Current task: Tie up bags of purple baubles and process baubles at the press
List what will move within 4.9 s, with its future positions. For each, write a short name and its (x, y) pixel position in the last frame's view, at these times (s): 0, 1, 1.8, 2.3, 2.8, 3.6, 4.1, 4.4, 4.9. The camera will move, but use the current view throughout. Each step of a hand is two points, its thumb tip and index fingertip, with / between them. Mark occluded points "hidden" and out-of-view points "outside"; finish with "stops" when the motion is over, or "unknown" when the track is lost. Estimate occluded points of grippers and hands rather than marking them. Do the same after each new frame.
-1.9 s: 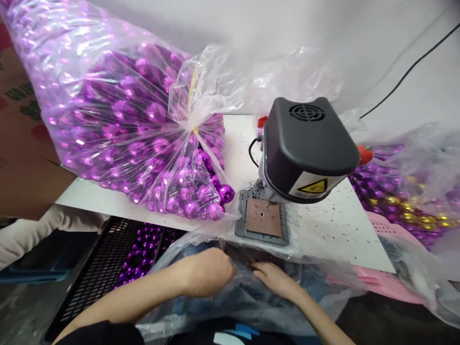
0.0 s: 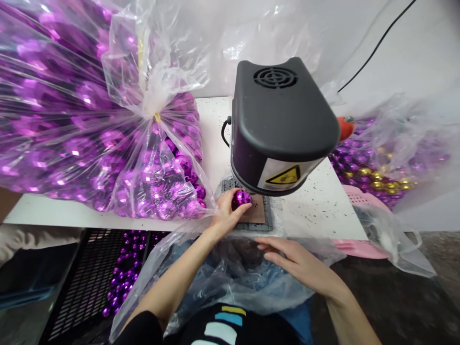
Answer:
purple faceted bauble: (241, 199) (248, 201) (249, 203) (249, 203) (249, 202) (236, 267) stops
red-handled press lever: (344, 128) (354, 135) (321, 227) (317, 227) (335, 213) (354, 127) (356, 123) (354, 126) (352, 128)
left hand: (248, 202)/(243, 192) (254, 207)/(248, 193) (252, 208)/(250, 192) (254, 209)/(249, 192) (254, 206)/(249, 192) (204, 207)/(200, 199) (194, 217)/(207, 211) (190, 207)/(214, 201) (205, 202)/(203, 181)
right hand: (264, 251)/(253, 238) (332, 128)/(317, 138) (302, 215)/(299, 203) (297, 214)/(293, 208) (301, 197)/(302, 191) (322, 114)/(319, 125) (324, 112)/(325, 130) (321, 113)/(326, 129) (319, 115)/(323, 127)

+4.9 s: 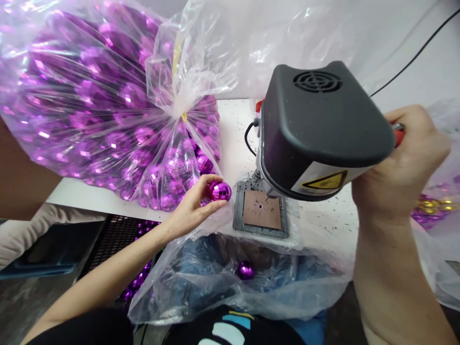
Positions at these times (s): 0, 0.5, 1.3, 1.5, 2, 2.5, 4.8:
purple faceted bauble: (220, 192) (256, 218) (261, 204) (257, 200) (256, 200) (263, 205) (264, 204)
red-handled press lever: (397, 135) (393, 135) (392, 135) (394, 133) (392, 135) (390, 135) (379, 217)
left hand: (226, 200)/(224, 179) (259, 219)/(258, 207) (270, 209)/(264, 198) (262, 199)/(259, 193) (258, 198)/(259, 192) (269, 209)/(263, 196) (273, 211)/(267, 195)
right hand: (360, 120)/(363, 133) (359, 121)/(364, 136) (357, 123)/(364, 135) (359, 122)/(363, 136) (358, 121)/(363, 134) (359, 122)/(361, 134) (349, 194)/(357, 181)

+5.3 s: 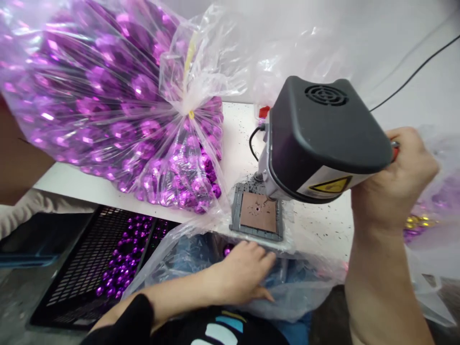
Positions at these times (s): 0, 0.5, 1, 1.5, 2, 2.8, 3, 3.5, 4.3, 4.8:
purple faceted bauble: hidden (205, 163) (205, 163) (211, 159) (248, 210) (260, 207) (261, 206) (261, 207) (260, 206) (257, 207)
red-handled press lever: (394, 150) (389, 153) (384, 155) (381, 152) (383, 150) (387, 150) (390, 152) (361, 232) (339, 241) (333, 239)

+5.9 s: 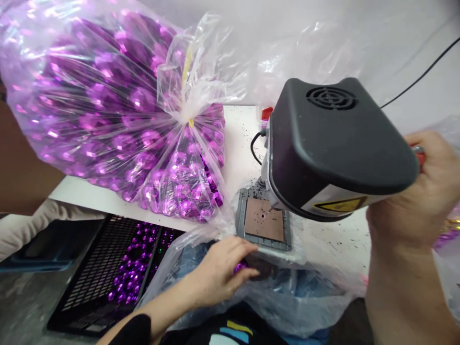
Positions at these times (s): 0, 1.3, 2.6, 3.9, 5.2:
purple faceted bauble: hidden hidden (215, 187) (233, 215) (257, 250)
left hand: (253, 268)/(258, 247) (180, 200)/(168, 185) (183, 166)/(186, 160) (228, 217)/(233, 201) (261, 251)/(263, 237)
right hand: (377, 139)/(367, 154) (234, 256)/(231, 226) (210, 195)/(216, 179) (241, 232)/(239, 215) (260, 262)/(262, 230)

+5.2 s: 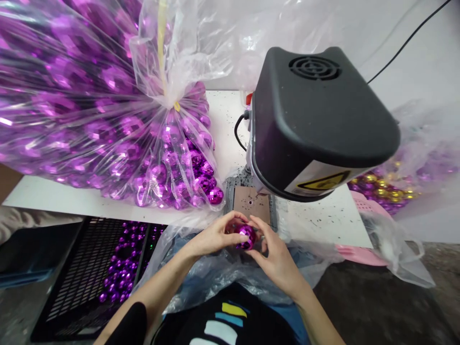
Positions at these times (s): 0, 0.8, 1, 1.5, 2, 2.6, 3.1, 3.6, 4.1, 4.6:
purple faceted bauble: (245, 237) (245, 199) (248, 199) (254, 200) (255, 200) (254, 201) (253, 202) (251, 206) stops
red-handled press lever: hidden (385, 132) (385, 132) (385, 132) (380, 133) (363, 189) (348, 236) (341, 242) (324, 238) (402, 187)
left hand: (249, 237)/(251, 223) (251, 205)/(246, 189) (255, 207)/(250, 189) (258, 208)/(257, 193) (261, 206)/(256, 193) (261, 207)/(257, 193) (261, 207)/(260, 197) (260, 208)/(259, 194) (260, 208)/(259, 193) (258, 215)/(252, 198)
right hand: (249, 247)/(250, 217) (273, 232)/(269, 223) (274, 232)/(269, 223) (293, 232)/(288, 223) (458, 117)/(369, 115) unknown

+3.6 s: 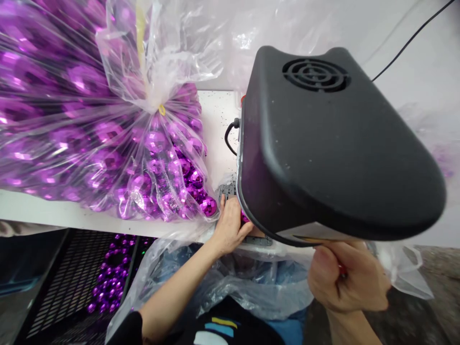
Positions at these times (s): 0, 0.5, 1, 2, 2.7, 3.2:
purple faceted bauble: (208, 206) (208, 206) (208, 206) (206, 194) (231, 221) (240, 208)
red-handled press lever: (341, 269) (322, 261) (414, 216) (400, 144) (398, 147) (391, 149)
left hand: (253, 221)/(253, 205) (254, 220)/(253, 204) (252, 230)/(245, 209) (207, 204)/(217, 201) (229, 217)/(234, 220) (247, 216)/(240, 200)
right hand: (312, 243)/(306, 241) (296, 235)/(296, 238) (381, 203)/(352, 208) (364, 130)/(352, 142) (366, 132)/(357, 145) (358, 134)/(358, 148)

